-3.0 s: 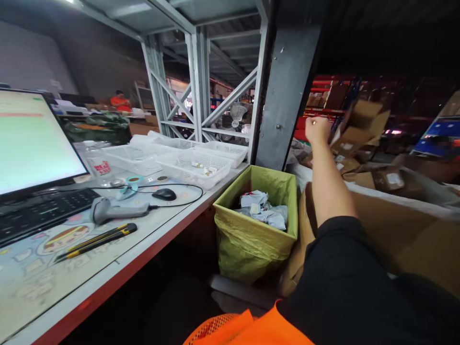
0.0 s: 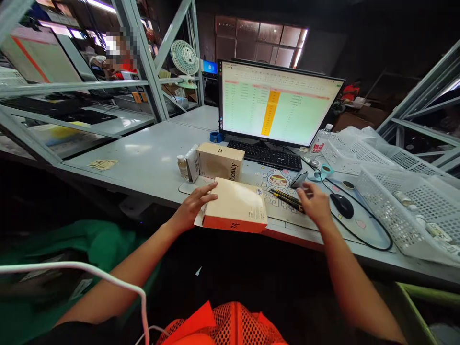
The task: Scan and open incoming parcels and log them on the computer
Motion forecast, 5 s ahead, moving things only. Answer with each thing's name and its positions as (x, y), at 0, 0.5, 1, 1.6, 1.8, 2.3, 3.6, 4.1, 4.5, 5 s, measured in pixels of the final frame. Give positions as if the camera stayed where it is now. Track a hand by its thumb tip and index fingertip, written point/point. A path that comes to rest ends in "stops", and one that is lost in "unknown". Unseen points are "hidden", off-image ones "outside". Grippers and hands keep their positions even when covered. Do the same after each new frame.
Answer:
tan and orange product box: (234, 205) (240, 204) (238, 203) (231, 199) (229, 199) (228, 196) (217, 205) stops
tan and orange product box: (221, 161) (221, 161) (221, 161) (221, 161) (221, 161) (216, 157) (230, 179) stops
grey barcode scanner: (301, 183) (300, 181) (294, 175) (298, 183) (303, 190) stops
black computer mouse: (341, 205) (341, 205) (341, 205) (341, 205) (341, 205) (341, 205) (341, 205) (341, 205) (341, 205) (336, 191)
left hand: (215, 211)/(218, 196) (215, 206)/(223, 198) (213, 205)/(221, 196) (209, 206)/(215, 182) (211, 206)/(214, 181) (209, 203)/(213, 181) (208, 194)/(202, 168) unknown
right hand: (295, 191)/(297, 187) (299, 189)/(303, 185) (292, 191)/(290, 185) (297, 194)/(301, 186) (285, 175)/(290, 166) (229, 165)/(226, 151) (240, 222)/(237, 197) (238, 239)/(231, 223) (240, 239)/(232, 222) (327, 188)/(329, 180)

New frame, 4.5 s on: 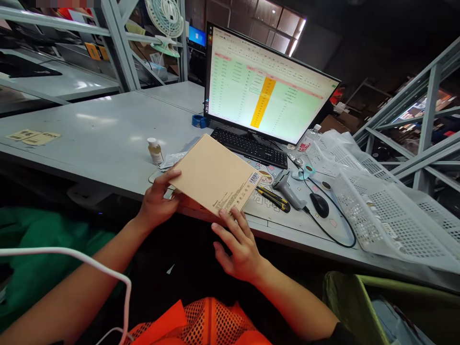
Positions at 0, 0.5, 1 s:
black computer mouse: (319, 205) (318, 192) (314, 201)
right hand: (220, 243)/(213, 225) (311, 189)/(312, 181) (311, 202)/(314, 193)

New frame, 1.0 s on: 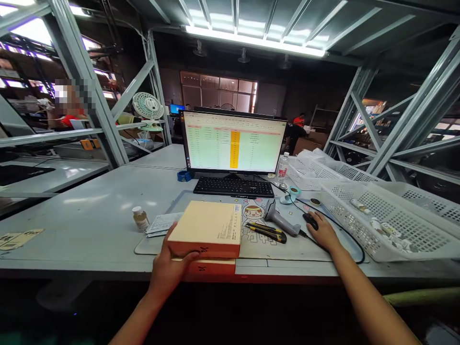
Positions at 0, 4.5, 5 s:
right hand: (309, 223)/(309, 212) (285, 194)/(284, 191) (311, 223)/(312, 213)

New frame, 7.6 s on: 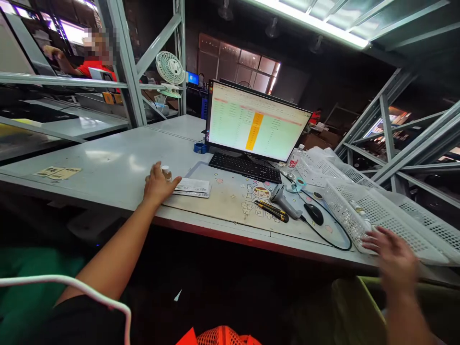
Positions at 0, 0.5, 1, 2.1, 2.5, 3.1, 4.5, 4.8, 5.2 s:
small bottle with white cap: (166, 174) (211, 167) (238, 175) (236, 182) stops
flat white foil sachet: (193, 186) (193, 186) (193, 186) (214, 204) (209, 201) (211, 200) (195, 199) stops
grey barcode scanner: (285, 201) (280, 194) (267, 195) (243, 207) (233, 209) (266, 189) (276, 194) stops
left hand: (180, 179)/(166, 168) (221, 169)/(220, 164) (246, 178)/(237, 177) (222, 229)/(221, 209) (219, 230)/(218, 219) (223, 221)/(216, 207) (260, 179)/(260, 181) stops
right hand: (369, 229)/(367, 224) (273, 202)/(279, 198) (268, 207)/(266, 203) (248, 219)/(249, 216) (239, 220)/(243, 218) (265, 199)/(267, 189) (308, 209)/(307, 205) stops

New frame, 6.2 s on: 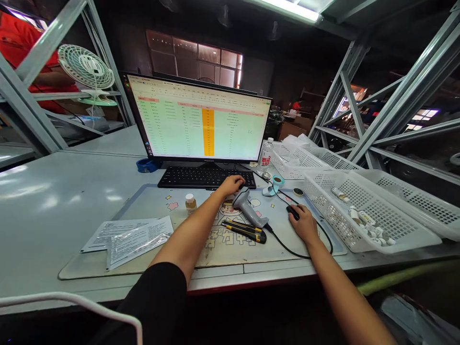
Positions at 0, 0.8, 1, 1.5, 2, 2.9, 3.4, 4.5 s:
small bottle with white cap: (190, 204) (190, 204) (190, 204) (190, 204) (190, 204) (190, 204) (213, 219) hidden
flat white foil sachet: (140, 241) (140, 241) (140, 241) (153, 233) (135, 243) (314, 143) hidden hidden
flat white foil sachet: (108, 234) (108, 234) (108, 234) (130, 228) (123, 240) (310, 145) hidden hidden
left hand: (241, 181)/(245, 184) (235, 199)/(242, 199) (177, 228)/(188, 226) (139, 230)/(129, 217) (119, 240)/(121, 230) (198, 201)/(180, 183) (213, 226)/(216, 215) (208, 218)/(207, 220)
right hand: (291, 213)/(290, 206) (287, 215)/(286, 208) (288, 215)/(287, 208) (288, 216)/(288, 206) (287, 215)/(290, 205) (310, 147)/(308, 158) (221, 211)/(233, 215) (288, 215)/(288, 202)

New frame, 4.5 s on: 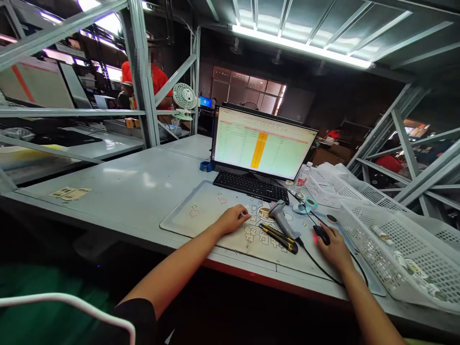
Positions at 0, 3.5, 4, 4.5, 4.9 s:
right hand: (319, 236)/(320, 224) (151, 254)/(163, 226) (150, 242)/(156, 223) (288, 217)/(292, 213) (278, 220)/(286, 215)

